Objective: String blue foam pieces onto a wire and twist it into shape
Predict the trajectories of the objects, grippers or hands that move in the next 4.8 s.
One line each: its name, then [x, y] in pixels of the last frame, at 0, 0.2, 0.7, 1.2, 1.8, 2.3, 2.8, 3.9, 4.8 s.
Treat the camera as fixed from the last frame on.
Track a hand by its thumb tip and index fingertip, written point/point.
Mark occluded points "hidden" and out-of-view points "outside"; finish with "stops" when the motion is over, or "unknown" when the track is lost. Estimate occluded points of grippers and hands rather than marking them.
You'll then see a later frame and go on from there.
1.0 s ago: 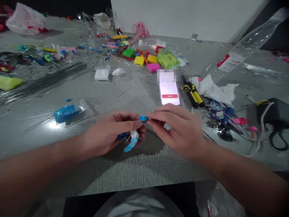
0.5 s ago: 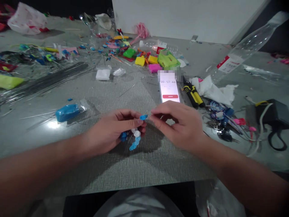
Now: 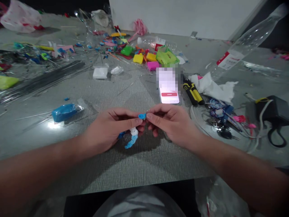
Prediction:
wire ornament with blue and white foam pieces: [134, 131] [134, 132] [133, 139] [132, 138] [134, 139] [137, 142] [134, 141] [135, 130] [138, 112]
left hand: [144, 121]/[142, 119] [143, 123]/[143, 122] [145, 130]/[143, 131] [145, 129]/[143, 130] [145, 130]/[144, 128] [146, 131]/[148, 138] [146, 129]/[146, 136] [143, 119]/[142, 119] [135, 106]/[132, 100]
right hand: [144, 119]/[146, 117] [145, 120]/[146, 118] [150, 126]/[148, 125] [149, 127]/[148, 124] [148, 132]/[146, 126] [149, 130]/[145, 130] [149, 133]/[144, 126] [151, 107]/[149, 119] [140, 125]/[142, 112]

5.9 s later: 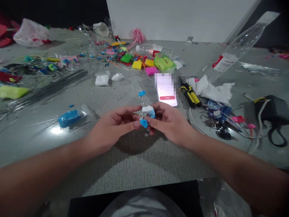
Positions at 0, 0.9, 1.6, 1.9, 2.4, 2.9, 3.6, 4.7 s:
wire ornament with blue and white foam pieces: [145, 112] [146, 111] [136, 122] [135, 135] [132, 141] [132, 144] [110, 97] [25, 109]
left hand: [141, 124]/[142, 108] [141, 125]/[140, 120] [137, 114]/[136, 111] [141, 124]/[142, 121] [141, 130]/[141, 127] [143, 132]/[143, 132] [116, 92]/[113, 94] [61, 99]/[63, 97]
right hand: [142, 121]/[148, 112] [143, 119]/[148, 112] [143, 123]/[144, 125] [144, 119]/[145, 116] [147, 128]/[146, 123] [146, 123]/[152, 130] [150, 113]/[155, 122] [147, 122]/[153, 127]

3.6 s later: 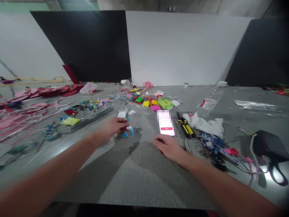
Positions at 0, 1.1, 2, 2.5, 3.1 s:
wire ornament with blue and white foam pieces: [129, 128] [91, 133] [57, 150] stops
left hand: [131, 124]/[129, 125] [102, 128]/[102, 126] [82, 123]/[81, 120] [103, 120]/[102, 116] unknown
right hand: [152, 140]/[156, 147] [150, 147]/[154, 152] stops

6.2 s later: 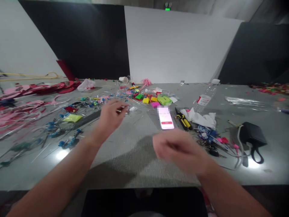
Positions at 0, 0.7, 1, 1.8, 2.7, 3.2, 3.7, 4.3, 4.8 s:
thin silver wire: [128, 108] [152, 119] [152, 122] [150, 123] [150, 129] [148, 137] [145, 135] [147, 133] [148, 130]
left hand: [126, 108]/[129, 107] [151, 125]/[152, 117] [149, 119]/[149, 121] [150, 122]/[151, 124] [150, 126]/[147, 122] [151, 127]/[150, 127] [151, 130]/[150, 131] [150, 131]/[150, 133] [150, 132]/[149, 134]
right hand: [152, 148]/[154, 155] [154, 115]/[154, 119] [156, 115]/[157, 120] [151, 119]/[153, 124] [148, 124]/[146, 122] [149, 125]/[150, 124] [150, 127]/[151, 127] stops

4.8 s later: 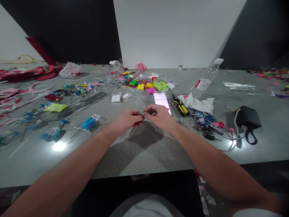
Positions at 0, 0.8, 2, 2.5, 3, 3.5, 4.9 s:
thin silver wire: [142, 117] [148, 110] [148, 114] [147, 111] stops
left hand: [144, 119]/[144, 121] [146, 113]/[147, 109] [148, 114]/[147, 115] stops
right hand: [144, 114]/[144, 114] [149, 104]/[151, 107] [148, 109]/[151, 110] [148, 110]/[150, 109] [148, 110]/[150, 109] [148, 110]/[149, 110] [146, 112]/[147, 112]

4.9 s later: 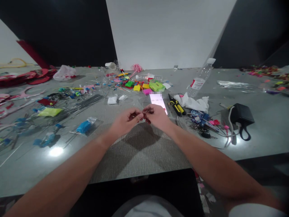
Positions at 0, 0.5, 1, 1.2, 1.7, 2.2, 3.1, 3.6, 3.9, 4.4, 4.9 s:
left hand: [143, 115]/[142, 117] [142, 115]/[142, 114] [142, 114]/[142, 112] [143, 115]/[143, 113] [142, 114]/[142, 112] [141, 113]/[141, 111] stops
right hand: [142, 113]/[144, 113] [144, 114]/[142, 110] [144, 112]/[142, 108] [145, 113]/[141, 111] [145, 112]/[141, 112] [144, 110]/[141, 113] [145, 108]/[142, 108] [145, 108]/[143, 105] [146, 108]/[143, 108] [146, 108]/[144, 106] [146, 108]/[144, 105]

